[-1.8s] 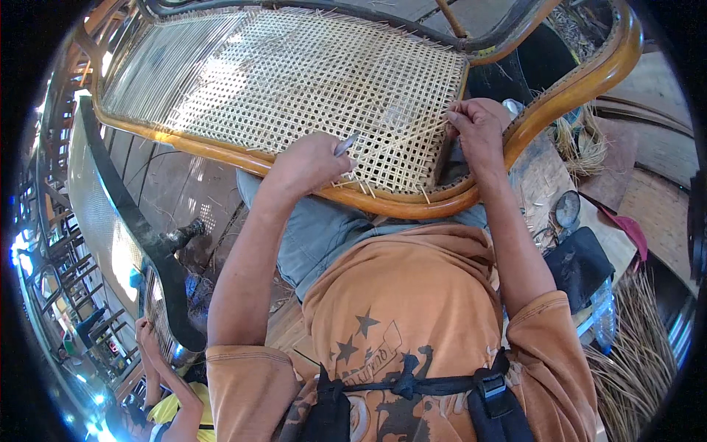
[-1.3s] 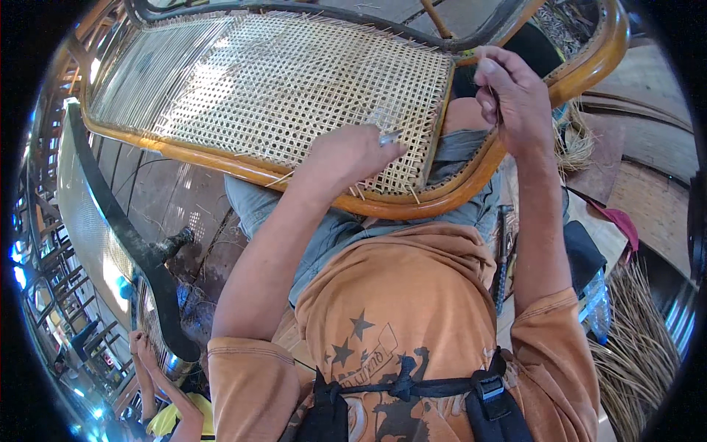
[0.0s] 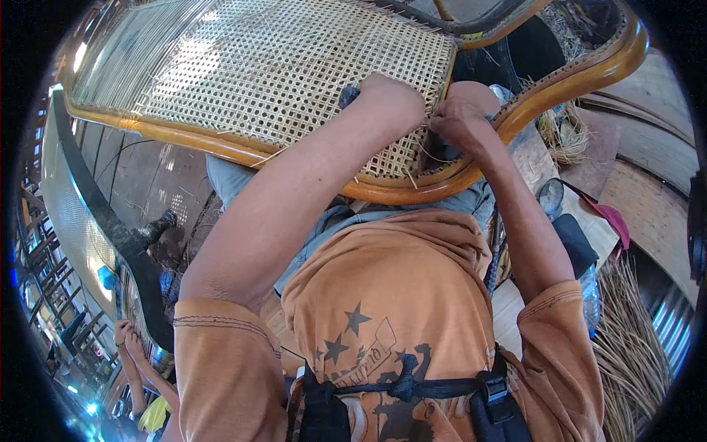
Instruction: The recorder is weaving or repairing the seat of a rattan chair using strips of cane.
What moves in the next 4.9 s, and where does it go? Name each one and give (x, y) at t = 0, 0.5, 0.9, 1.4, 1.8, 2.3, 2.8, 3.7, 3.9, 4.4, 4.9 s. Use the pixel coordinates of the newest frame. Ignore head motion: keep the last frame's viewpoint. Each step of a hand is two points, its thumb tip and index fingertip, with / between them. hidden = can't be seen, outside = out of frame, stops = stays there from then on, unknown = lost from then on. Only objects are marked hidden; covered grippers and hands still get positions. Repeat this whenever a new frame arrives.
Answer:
metal weaving tool with dark wrapped handle: (350, 96) (313, 95) (273, 110) (350, 90) (327, 105) (321, 103) (288, 97) (272, 120) (310, 113) (327, 102) (319, 102)
thin cane strip: (429, 119) (418, 123) (392, 115) (429, 122) (415, 127) (411, 124) (400, 118) (391, 122) (406, 128) (410, 122) (406, 120)
left hand: (396, 117)/(396, 115) (383, 114)/(367, 106) (371, 111)/(348, 108) (396, 121)/(395, 118) (387, 125)/(383, 122) (376, 133)/(383, 131) (361, 117)/(352, 111) (366, 115)/(343, 115) (373, 126)/(368, 122) (381, 130)/(383, 126) (379, 124)/(373, 116)
right hand: (431, 122)/(437, 124) (446, 112)/(449, 115) (401, 116)/(408, 119) (422, 128)/(426, 126) (421, 127)/(427, 128) (415, 125)/(415, 120) (427, 124)/(422, 118) (400, 122)/(407, 128) (411, 126)/(421, 129) (410, 130)/(416, 130) (407, 123)/(407, 118)

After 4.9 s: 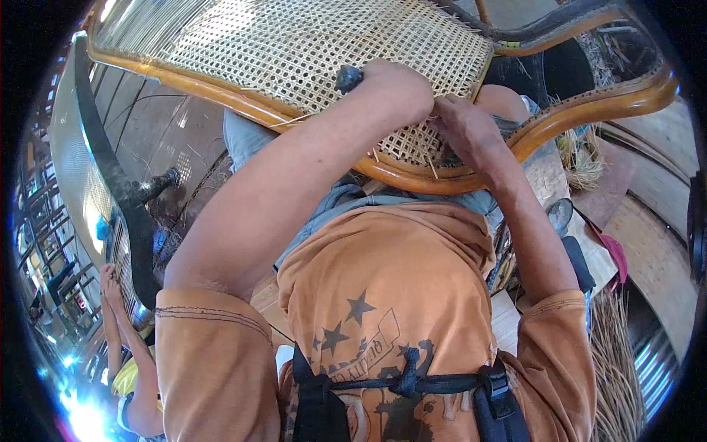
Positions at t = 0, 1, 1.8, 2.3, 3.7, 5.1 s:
metal weaving tool with dark wrapped handle: (349, 77) (395, 105) (375, 129) (382, 113) (446, 89) (431, 108)
thin cane strip: (434, 110) (460, 121) (445, 117) (469, 105) (472, 99) (465, 115)
left hand: (407, 110)/(401, 102) (395, 116)/(383, 115) (407, 123)/(393, 137) (396, 124)/(377, 143) (461, 101)/(456, 102) (464, 117)/(458, 122)
right hand: (434, 114)/(434, 109) (472, 125)/(472, 125) (473, 116)/(473, 118) (529, 101)/(527, 92) (535, 124)/(531, 121) (516, 141)/(511, 134)

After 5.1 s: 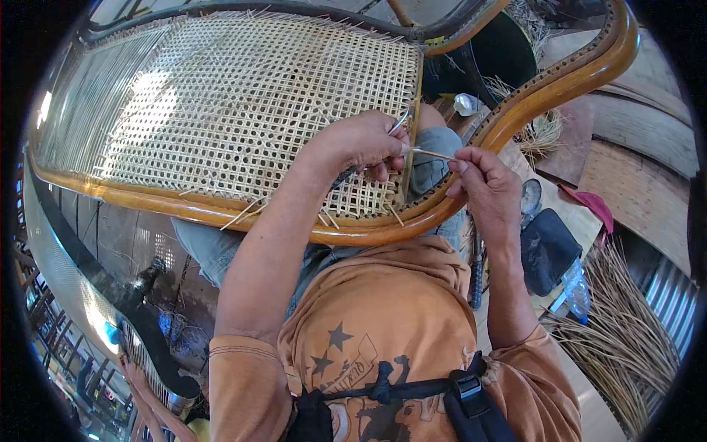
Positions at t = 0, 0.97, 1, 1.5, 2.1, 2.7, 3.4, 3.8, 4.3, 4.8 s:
metal weaving tool with dark wrapped handle: (370, 151) (345, 165) (344, 168) (347, 170) (360, 172) (349, 152) (353, 171) (355, 175) (354, 160) (321, 217)
thin cane strip: (405, 150) (407, 141) (408, 142) (411, 136) (411, 138) (405, 138) stops
thin white-tipped glue stick: (435, 155) (457, 155) (466, 156) (581, 171) (509, 131) (532, 112) hidden hidden hidden hidden
left hand: (406, 150)/(402, 157) (401, 145)/(395, 151) (400, 145)/(393, 152) (395, 138)/(387, 149) (396, 141)/(387, 148) (362, 166)/(330, 164) (349, 195)/(326, 189) (344, 197)/(336, 177) (360, 172)/(349, 162) (358, 163)/(349, 187)
right hand: (465, 162)/(458, 154) (486, 184)/(481, 170) (494, 187)/(490, 173) (585, 206)/(590, 192) (525, 148)/(522, 140) (537, 127)/(533, 122) (413, 131)/(413, 131) (411, 133)/(410, 128) (420, 142)/(409, 131) (423, 153)/(409, 137)

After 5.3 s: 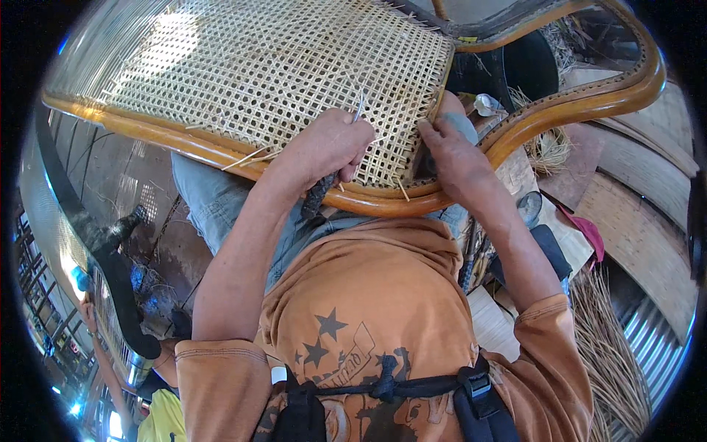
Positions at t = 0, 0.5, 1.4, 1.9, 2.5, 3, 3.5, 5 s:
metal weaving tool with dark wrapped handle: (326, 181) (322, 184) (323, 250) (277, 114) (304, 101) (295, 109) (268, 109) (297, 107)
thin cane strip: (414, 126) (415, 128) (375, 136) (379, 140) (393, 125) (390, 132) (380, 133) hidden
left hand: (364, 135)/(356, 161) (366, 137)/(356, 157) (322, 222)/(333, 226) (349, 127)/(340, 127) (361, 135)/(354, 128) (358, 137)/(353, 131) (350, 135)/(328, 128) (359, 141)/(357, 138)
right hand: (442, 151)/(426, 130) (441, 146)/(423, 132) (385, 136)/(388, 133) (394, 137)/(398, 138) (394, 132)/(401, 127) (393, 138)/(394, 132) (397, 131)/(398, 128) (383, 141)/(389, 137)

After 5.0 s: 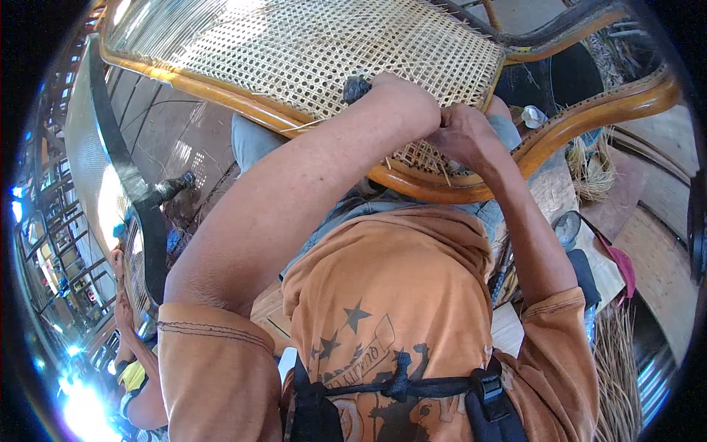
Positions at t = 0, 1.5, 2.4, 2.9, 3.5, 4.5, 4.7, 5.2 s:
metal weaving tool with dark wrapped handle: (356, 90) (323, 98) (302, 109) (247, 129) (324, 88) (286, 114) (257, 146) (261, 129)
thin cane strip: hidden (416, 135) (409, 132) (375, 125) hidden (391, 139) (376, 144) (376, 134)
left hand: (409, 127)/(408, 126) (385, 125)/(379, 122) (377, 124)/(365, 122) (357, 121)/(333, 121) (380, 125)/(374, 126) (371, 132)/(356, 125) (353, 137)/(330, 135) (354, 128)/(335, 131)
right hand: (432, 133)/(438, 132) (425, 131)/(429, 133) (420, 135)/(430, 131) (383, 125)/(385, 130) (415, 137)/(417, 142) (409, 137)/(410, 133) (405, 133)/(406, 127) (386, 135)/(393, 144)

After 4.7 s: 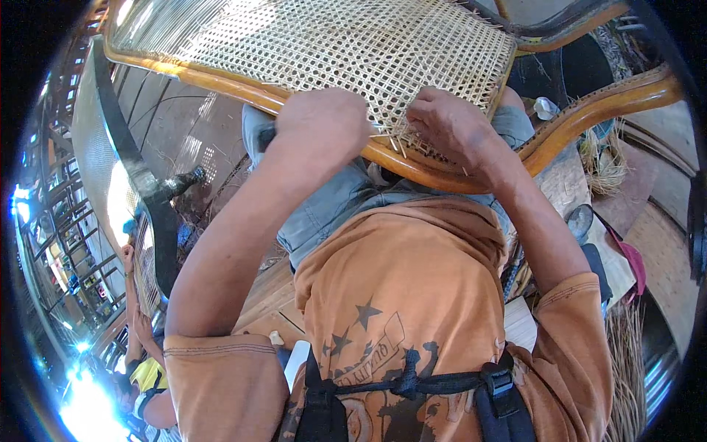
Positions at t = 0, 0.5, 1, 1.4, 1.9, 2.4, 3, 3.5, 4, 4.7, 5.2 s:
metal weaving tool with dark wrapped handle: (267, 137) (271, 120) (328, 76) (308, 105) (271, 110) (303, 121) (339, 136) (319, 214) (348, 197) (278, 36) (229, 41)
thin cane strip: (389, 134) (389, 124) (400, 127) (408, 129) (381, 135) hidden hidden hidden hidden hidden hidden
left hand: (365, 127)/(342, 125) (367, 117)/(347, 121) (386, 116)/(380, 115) (375, 131)/(368, 127) (362, 126)/(340, 119) (380, 124)/(338, 144) (348, 143)/(328, 147) (321, 166)/(335, 180) (345, 147)/(344, 171) (281, 40)/(270, 45) (245, 23)/(247, 13)
right hand: (418, 123)/(419, 117) (399, 124)/(405, 134) (412, 131)/(413, 133) (412, 130)/(418, 137) (401, 126)/(410, 125) (538, 144)/(541, 149) (547, 143)/(545, 146) (596, 157)/(586, 156) (572, 172)/(564, 171) (539, 89)/(536, 90) (435, 75)/(436, 81)

